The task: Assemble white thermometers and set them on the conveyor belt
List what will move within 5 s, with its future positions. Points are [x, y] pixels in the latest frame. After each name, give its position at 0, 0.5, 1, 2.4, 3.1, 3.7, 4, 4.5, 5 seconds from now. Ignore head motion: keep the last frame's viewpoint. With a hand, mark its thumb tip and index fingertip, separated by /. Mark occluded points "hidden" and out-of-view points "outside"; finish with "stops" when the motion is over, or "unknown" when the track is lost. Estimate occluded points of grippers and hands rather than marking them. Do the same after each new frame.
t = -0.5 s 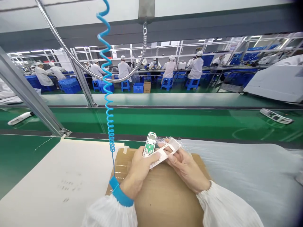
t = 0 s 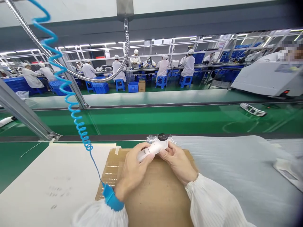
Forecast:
white thermometer body: [153, 148] [168, 159] [159, 151] [127, 129] [117, 123] stops
white thermometer cover: [155, 150] [169, 162] [158, 153] [127, 129] [117, 123] stops
left hand: [152, 154]/[153, 147] [169, 170]/[168, 158] [155, 155]/[152, 143] [127, 131]/[125, 126] [129, 138]/[129, 135] [136, 147]/[135, 146] stops
right hand: [160, 149]/[156, 141] [178, 138]/[171, 147] [169, 140]/[158, 143] [161, 143]/[155, 141] [156, 152]/[155, 143] [156, 159]/[157, 146] [156, 159]/[156, 147] [156, 157]/[156, 146] [156, 157]/[156, 146]

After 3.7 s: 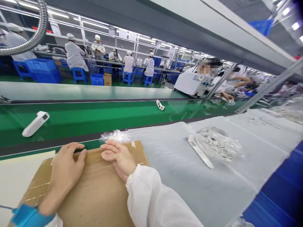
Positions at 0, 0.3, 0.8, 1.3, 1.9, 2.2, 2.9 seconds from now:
left hand: [83, 149]/[83, 148] [84, 149]/[83, 147] [82, 149]/[83, 147] [82, 150]/[83, 147] [81, 149]/[81, 142] [80, 149]/[81, 146] [79, 149]/[80, 147]

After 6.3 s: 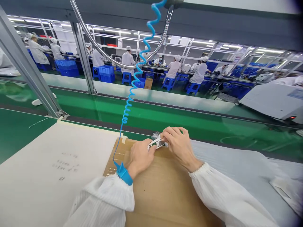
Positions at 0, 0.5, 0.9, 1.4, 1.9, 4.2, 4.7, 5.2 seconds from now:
white thermometer body: [158, 143] [150, 132] [152, 131] [152, 131] [137, 129] hidden hidden [140, 133]
clear bag of small white parts: outside outside outside outside outside hidden outside [296, 182]
left hand: [155, 146]/[155, 147] [146, 137]/[146, 137] [147, 137]/[147, 137] [147, 137]/[147, 136] [138, 133]/[135, 135] unknown
right hand: [164, 134]/[162, 139] [158, 137]/[158, 142] [153, 134]/[152, 139] [154, 133]/[154, 138] [177, 146]/[173, 143] unknown

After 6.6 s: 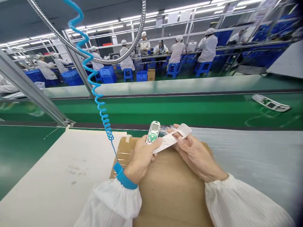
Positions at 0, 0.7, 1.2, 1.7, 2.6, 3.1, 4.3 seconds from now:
white thermometer body: [153, 134] [182, 137] [197, 154] [178, 148] [142, 107] [138, 106] [138, 106]
white thermometer cover: [172, 138] [174, 140] [193, 157] [168, 149] [142, 107] [138, 106] [138, 106]
left hand: [164, 137]/[158, 142] [168, 144]/[165, 134] [191, 167]/[180, 151] [175, 147]/[172, 138] [140, 114]/[138, 110] [145, 122]/[141, 119] [148, 139]/[145, 137]
right hand: [178, 136]/[172, 127] [175, 139]/[170, 131] [194, 134]/[190, 140] [174, 137]/[165, 137] [179, 133]/[173, 133] unknown

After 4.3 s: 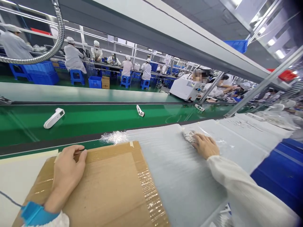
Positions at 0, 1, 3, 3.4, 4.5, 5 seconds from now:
white thermometer body: [140, 111] [115, 111] [147, 167] [106, 162] [42, 159] [42, 162]
stack of white thermometer covers: hidden hidden outside [169, 135] [152, 148] [152, 148]
white thermometer cover: hidden hidden hidden hidden [159, 147] [153, 135]
left hand: [86, 151]/[84, 149] [89, 149]/[88, 142] [123, 165]/[114, 171] [106, 154]/[100, 162] [89, 151]/[90, 153] [92, 149]/[93, 152]
right hand: [192, 142]/[189, 137] [123, 112]/[123, 112] [272, 226]/outside [170, 140]/[172, 135] [115, 141]/[113, 146] [153, 134]/[154, 136]

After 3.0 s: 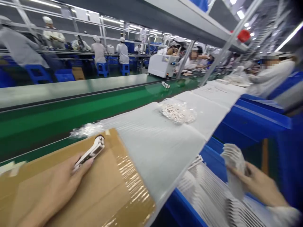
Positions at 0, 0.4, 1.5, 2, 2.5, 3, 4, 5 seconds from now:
white thermometer body: [90, 153] [33, 156] outside outside [10, 157] [9, 161] outside [32, 149]
stack of white thermometer covers: [235, 169] [139, 114] [103, 132] stops
white thermometer cover: hidden hidden [124, 128] [120, 119] [95, 130] outside [27, 146] [18, 155]
left hand: [89, 157]/[83, 165] [64, 152]/[63, 162] [46, 155]/[50, 156] [45, 151]/[50, 154] [54, 152]/[56, 151] [51, 151]/[58, 156] [19, 146]/[49, 153] [59, 153]/[62, 143]
right hand: [224, 163]/[227, 163] [144, 119]/[146, 115] [79, 136]/[79, 141] [125, 118]/[128, 119] [109, 125]/[117, 124] [61, 141]/[65, 132] [78, 131]/[77, 127] [63, 144]/[64, 139]

